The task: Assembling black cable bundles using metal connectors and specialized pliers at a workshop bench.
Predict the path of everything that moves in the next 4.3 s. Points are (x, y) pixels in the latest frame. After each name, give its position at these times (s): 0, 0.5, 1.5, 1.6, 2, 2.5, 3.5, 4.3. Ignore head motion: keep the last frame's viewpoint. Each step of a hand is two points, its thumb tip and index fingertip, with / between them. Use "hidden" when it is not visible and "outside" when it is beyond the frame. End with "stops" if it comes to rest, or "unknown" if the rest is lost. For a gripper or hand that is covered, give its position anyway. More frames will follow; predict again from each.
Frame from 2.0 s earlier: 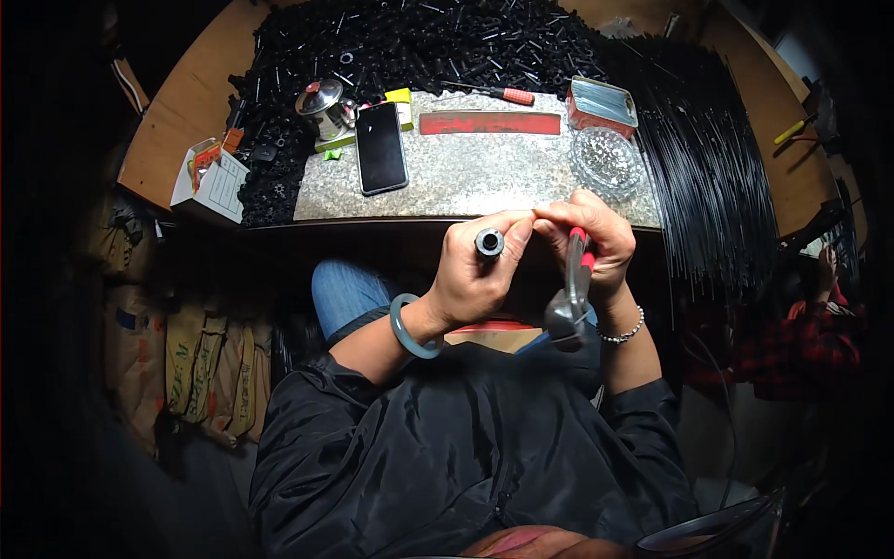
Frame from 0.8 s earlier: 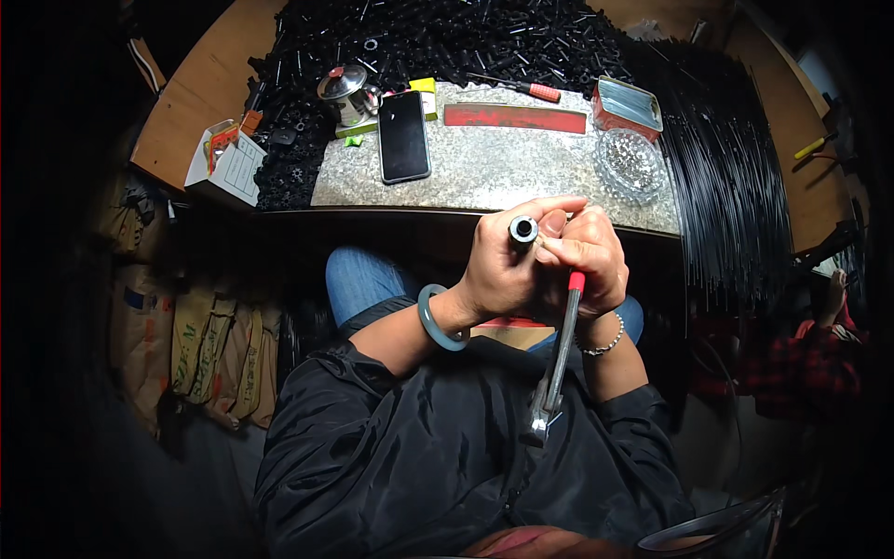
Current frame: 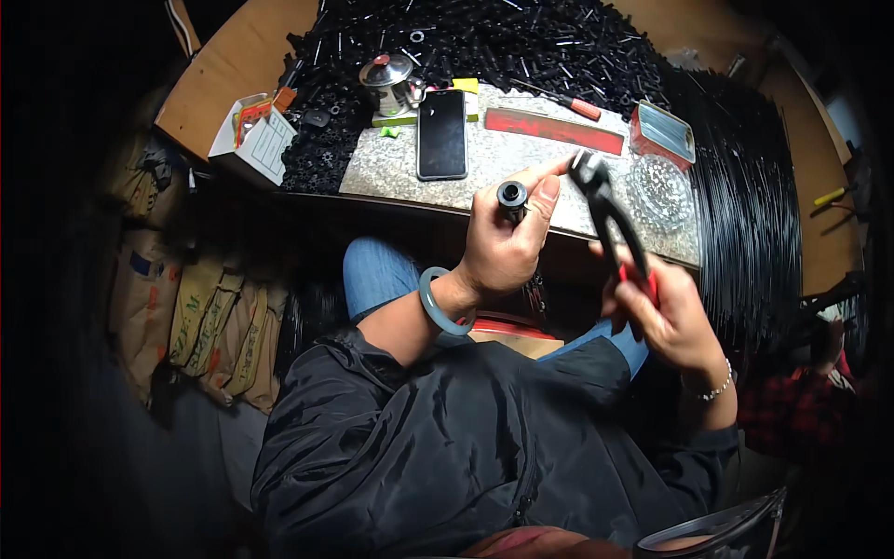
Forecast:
red-handled pliers: (617, 238) (605, 261) (606, 253) (611, 231) (608, 209) (605, 199) (619, 221) (619, 221)
black rod bundle with plastic hub: (513, 200) (529, 199) (535, 193) (512, 161) (575, 241) (345, 182) hidden hidden
left hand: (559, 183)/(575, 170) (568, 187)/(582, 168) (557, 187)/(578, 173) (558, 162)/(579, 154) (564, 297)/(558, 272) (363, 214)/(329, 174) (395, 293)/(396, 288) (497, 291)/(501, 285)
right hand: (615, 282)/(597, 247) (622, 313)/(610, 267) (619, 292)/(632, 284) (623, 280)/(628, 257) (622, 236)/(627, 204) (621, 225)/(629, 195) (717, 230)/(736, 223) (756, 209)/(758, 207)

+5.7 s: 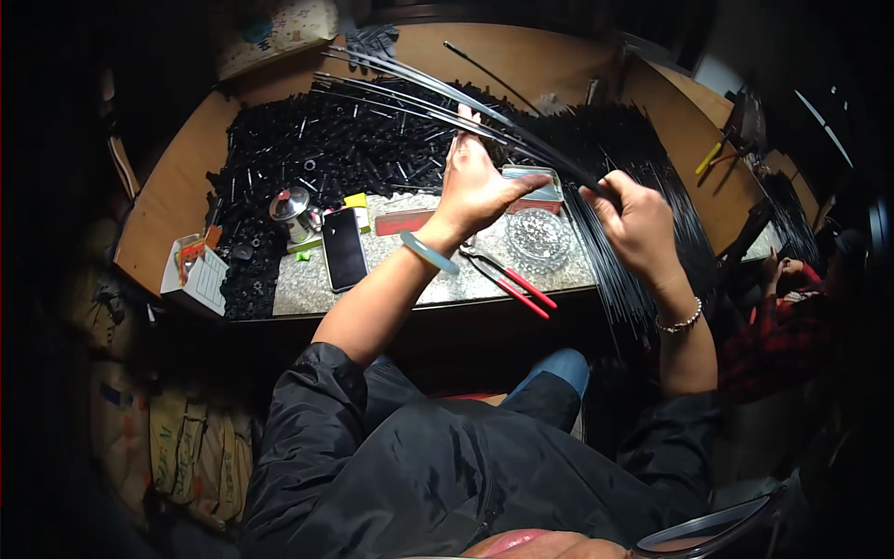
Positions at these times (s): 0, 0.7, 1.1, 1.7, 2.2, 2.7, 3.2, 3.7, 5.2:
bunch of thin black rods: (517, 136) (379, 167) (376, 165) (406, 180) (436, 209) (451, 227) (458, 237) (442, 269) (445, 298)
left hand: (538, 176)/(464, 103) (374, 167)/(372, 135) (375, 168)/(379, 133) (415, 161)/(413, 124) (438, 199)/(448, 166) (462, 217)/(463, 179) (437, 212)/(449, 192) (459, 297)/(471, 275) (452, 310)/(487, 303)
right hand: (593, 192)/(607, 193) (629, 255)/(628, 245) (680, 226)/(674, 227) (607, 230)/(597, 222) (503, 340)/(486, 314) (511, 318)/(482, 320) (511, 340)/(506, 347) (469, 335)/(469, 330) (484, 187)/(484, 182)

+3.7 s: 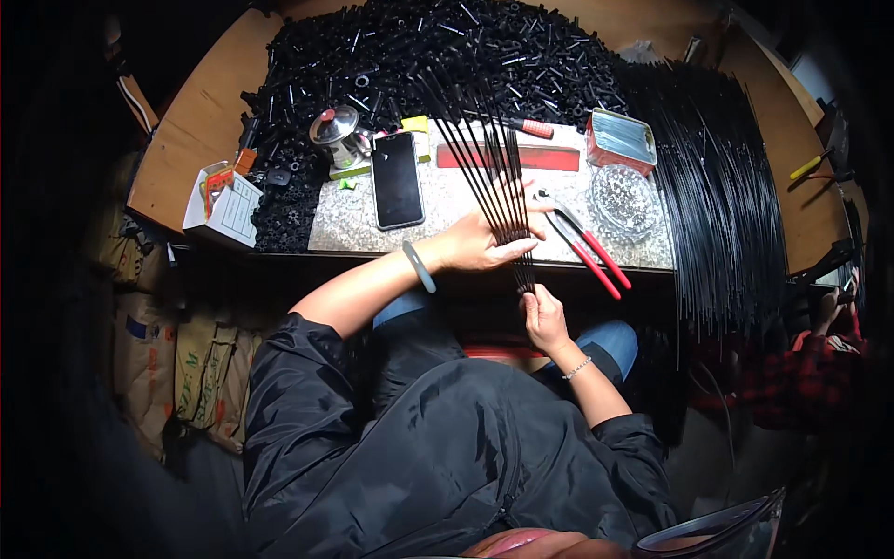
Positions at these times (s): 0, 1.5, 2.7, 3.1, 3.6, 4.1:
bunch of thin black rods: (508, 217) (507, 252) stops
left hand: (526, 257)/(543, 233) (512, 266)/(555, 267) (514, 269)/(559, 269) stops
right hand: (525, 294)/(526, 287) (568, 128)/(569, 123) (527, 137)/(531, 134) (528, 141)/(528, 136) (523, 139)/(526, 138) (521, 139)/(516, 132)

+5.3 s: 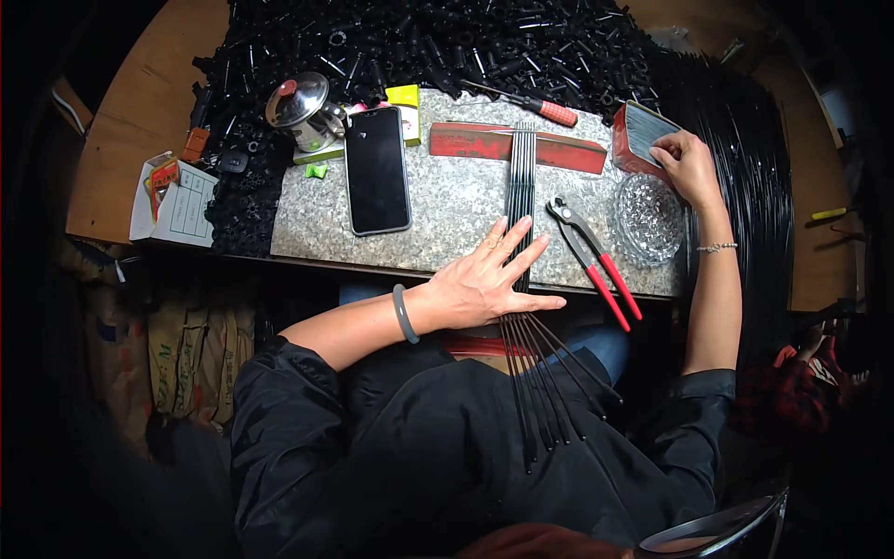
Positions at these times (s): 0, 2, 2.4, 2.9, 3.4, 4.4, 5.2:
bunch of thin black rods: (520, 277) (521, 279) (520, 280) (521, 277) (520, 277) (519, 246) (548, 319)
left hand: (516, 292)/(566, 300) (527, 299)/(569, 297) (528, 298)/(570, 297) (525, 297)/(570, 296) (525, 297)/(571, 296) (520, 294)/(569, 288) (578, 342)/(616, 314)
right hand: (656, 150)/(662, 147) (543, 125)/(547, 129) (539, 126)/(541, 128) (536, 123)/(530, 120) (543, 123)/(532, 118) (650, 148)/(655, 145) (635, 375)/(645, 375)

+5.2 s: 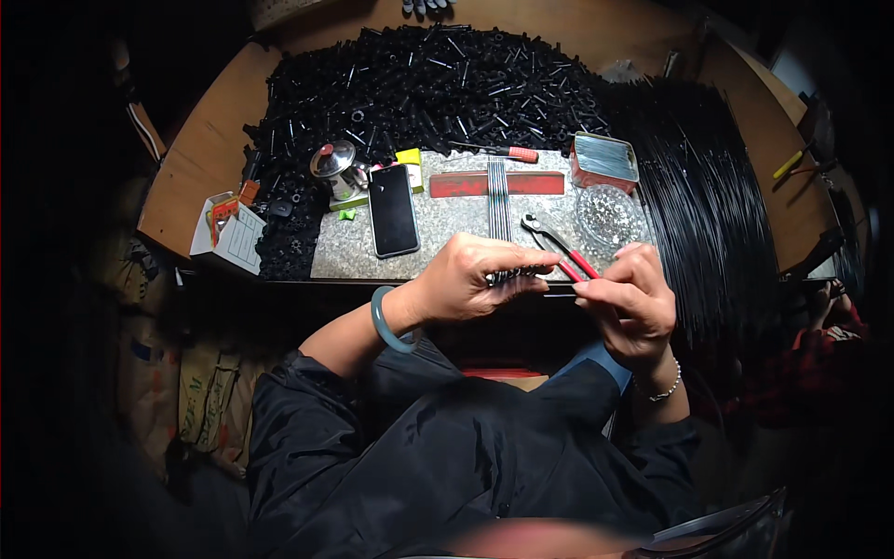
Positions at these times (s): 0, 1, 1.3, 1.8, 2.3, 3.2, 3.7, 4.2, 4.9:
bunch of thin black rods: (506, 268) (508, 274) (509, 278) (513, 288) (517, 290) (509, 273) (606, 360) (535, 379) (543, 358)
short thin metal wire: (566, 284) (568, 275) (563, 277) (551, 288) (540, 294) (551, 274) hidden hidden hidden
left hand: (533, 285)/(554, 256) (531, 287)/(548, 272) (531, 289)/(547, 275) (527, 297)/(543, 277) (530, 301)/(548, 279) (489, 275)/(523, 216) (536, 338)/(534, 330) (520, 348)/(519, 322) (552, 399)/(585, 286)
right hand: (583, 300)/(584, 290) (590, 286)/(589, 278) (583, 285)/(582, 278) (566, 293)/(562, 281) (560, 302)/(557, 283) (490, 305)/(507, 279) (733, 366)/(700, 365) (502, 349)/(503, 333) (558, 367)/(509, 336)

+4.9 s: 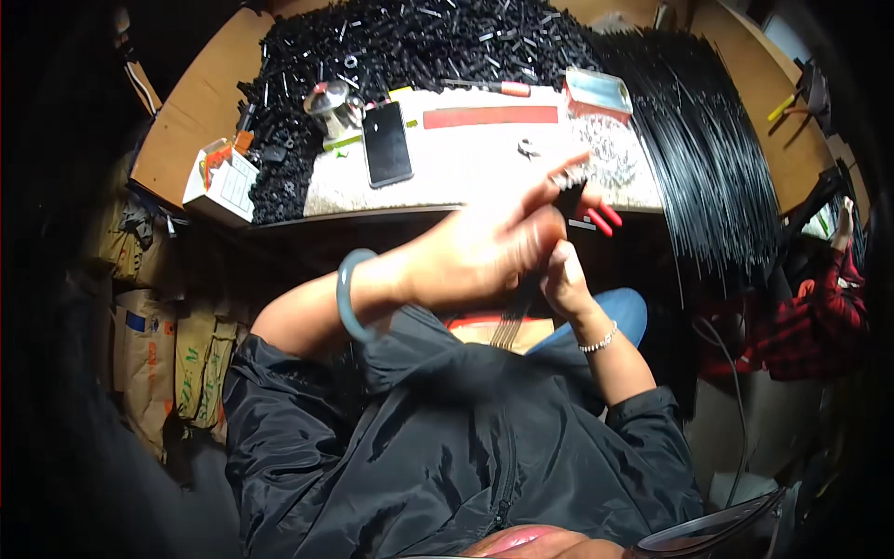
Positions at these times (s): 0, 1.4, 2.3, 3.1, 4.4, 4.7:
bunch of thin black rods: (548, 252) (548, 273) (558, 268) (523, 322) (521, 313) (521, 312)
short thin metal wire: hidden (560, 221) (564, 229) (537, 251) (536, 242) (535, 241)
short thin metal wire: hidden (559, 213) (564, 219) (539, 243) (536, 232) (535, 232)
long black plastic sleeve: hidden hidden (476, 71) (456, 207) (464, 215) (449, 232)
small black plastic connector: hidden hidden hidden (485, 220) (507, 217) (508, 222)
left hand: (566, 243)/(585, 156) (481, 60)/(471, 73) (491, 78)/(494, 77) (483, 211)/(501, 215) (503, 218)/(516, 221) (483, 226)/(506, 216)
right hand: (564, 273)/(509, 253) (544, 238)/(524, 263) (548, 248)/(530, 259) (525, 279)/(518, 287) (515, 270)/(505, 274) (513, 270)/(503, 270)

